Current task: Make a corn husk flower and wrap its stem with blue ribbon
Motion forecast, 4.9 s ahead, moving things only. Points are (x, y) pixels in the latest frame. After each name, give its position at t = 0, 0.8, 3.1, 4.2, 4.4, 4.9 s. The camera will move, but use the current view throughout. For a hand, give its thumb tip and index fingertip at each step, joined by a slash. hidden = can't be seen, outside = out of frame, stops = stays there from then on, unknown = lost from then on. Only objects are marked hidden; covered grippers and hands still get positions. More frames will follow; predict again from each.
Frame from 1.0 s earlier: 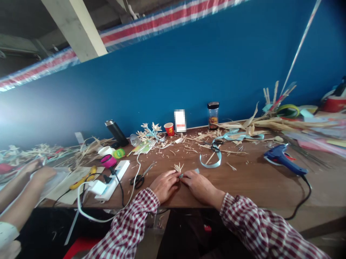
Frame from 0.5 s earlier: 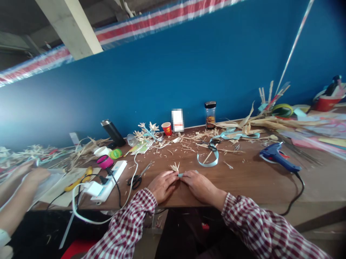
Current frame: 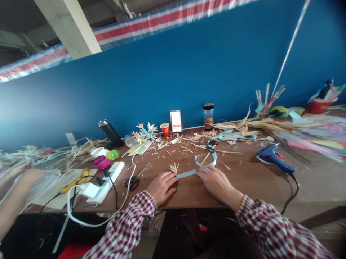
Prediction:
short light blue ribbon strip: (187, 174) (186, 172) (186, 173) (180, 176) stops
blue hot glue gun: (272, 157) (275, 153) (275, 149) (188, 170) stops
right hand: (203, 175)/(197, 175) (282, 162)/(282, 156) (271, 157)/(274, 154) (197, 169)/(201, 182) stops

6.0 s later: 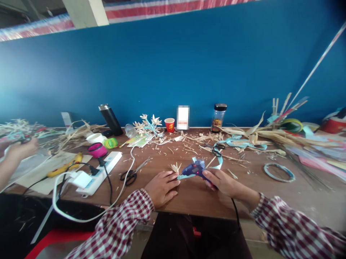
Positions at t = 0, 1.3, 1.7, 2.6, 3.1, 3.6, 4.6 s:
blue hot glue gun: (197, 170) (196, 170) (195, 172) (196, 171) (197, 171) (205, 168) (284, 169)
right hand: (204, 171)/(209, 184) (203, 170)/(210, 185) (201, 173)/(206, 185) (204, 171)/(209, 184) (204, 171)/(212, 186) (214, 169)/(219, 185) (291, 179)/(294, 171)

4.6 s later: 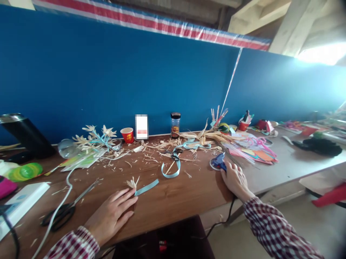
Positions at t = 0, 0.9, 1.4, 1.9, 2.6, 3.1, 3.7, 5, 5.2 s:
corn husk flower: (133, 185) (131, 185) (131, 186) (131, 186) (131, 186) (129, 185) (131, 190) (147, 180) (148, 180)
short light blue ribbon strip: (147, 188) (141, 192) (139, 193) (140, 192) (138, 191) (137, 194) (135, 200) (152, 190) (151, 192)
left hand: (133, 211)/(139, 198) (131, 214)/(138, 200) (131, 214)/(138, 200) (131, 214)/(138, 200) (132, 214)/(136, 195) (132, 190)/(133, 193) (136, 193)/(132, 197) (150, 185)/(146, 186) (150, 186)/(146, 186)
right hand: (223, 169)/(225, 162) (147, 183)/(145, 186) (148, 186)/(146, 189) (136, 182)/(144, 189) (135, 184)/(142, 189) (135, 183)/(140, 190) (142, 194)/(145, 198) (158, 186)/(155, 187) (159, 190)/(155, 189)

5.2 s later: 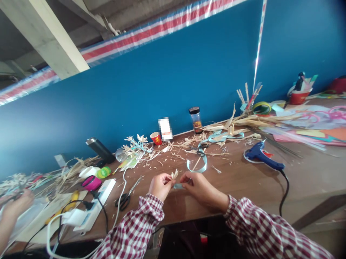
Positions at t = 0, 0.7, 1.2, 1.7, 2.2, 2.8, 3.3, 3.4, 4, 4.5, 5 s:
corn husk flower: (175, 176) (179, 178) (182, 181) (184, 179) (184, 178) (183, 179) (178, 181) (178, 182) (179, 186) stops
short light blue ribbon strip: (178, 186) (181, 190) (183, 193) (187, 192) (188, 192) (186, 192) (181, 193) (181, 194) (183, 197) (184, 199) (185, 199)
left hand: (177, 181)/(174, 181) (181, 185)/(176, 185) (183, 186)/(179, 187) (185, 186)/(180, 185) (185, 185)/(181, 184) (182, 186)/(182, 186) (181, 187)/(178, 191) (182, 188)/(178, 191) (184, 193)/(178, 196) stops
right hand: (184, 184)/(181, 184) (186, 190)/(183, 188) (187, 193)/(182, 195) (188, 195)/(185, 196) (188, 196)/(187, 197) (185, 199)/(189, 203) (183, 192)/(187, 199) (184, 193)/(187, 199) (188, 196)/(189, 203) stops

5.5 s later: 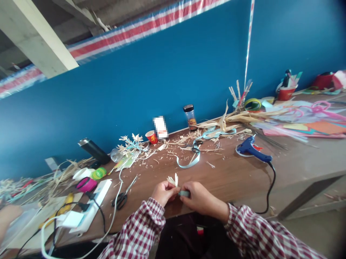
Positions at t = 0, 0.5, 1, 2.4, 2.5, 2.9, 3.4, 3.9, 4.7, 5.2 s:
corn husk flower: (174, 181) (173, 179) (171, 180) (169, 184) (169, 183) (163, 182) (166, 179) stops
short light blue ribbon strip: (184, 194) (183, 192) (182, 190) (179, 195) (179, 194) (173, 190) stops
left hand: (182, 187)/(175, 189) (181, 185)/(174, 188) (177, 185)/(176, 185) (179, 192)/(172, 191) (178, 191)/(172, 191) (171, 187)/(166, 189) (169, 186)/(164, 182) (164, 194)/(167, 191) (166, 196)/(169, 194) (167, 194)/(170, 191)
right hand: (184, 197)/(185, 198) (182, 199)/(183, 199) (178, 201)/(179, 200) (179, 189)/(185, 200) (179, 189)/(185, 200) (177, 186)/(183, 189) (178, 187)/(180, 184) (179, 187)/(181, 184) (181, 184)/(181, 183) (182, 187)/(177, 187)

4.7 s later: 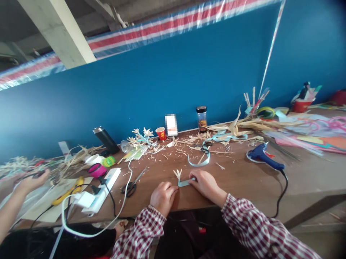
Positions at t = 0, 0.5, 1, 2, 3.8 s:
left hand: (176, 189)/(178, 188) (177, 188)/(180, 185) (177, 188)/(181, 182) (178, 187)/(182, 180) (177, 186)/(180, 184)
right hand: (191, 180)/(191, 180) (193, 183)/(188, 182) (195, 189)/(189, 186) (186, 191)/(180, 183) (296, 171)/(294, 164)

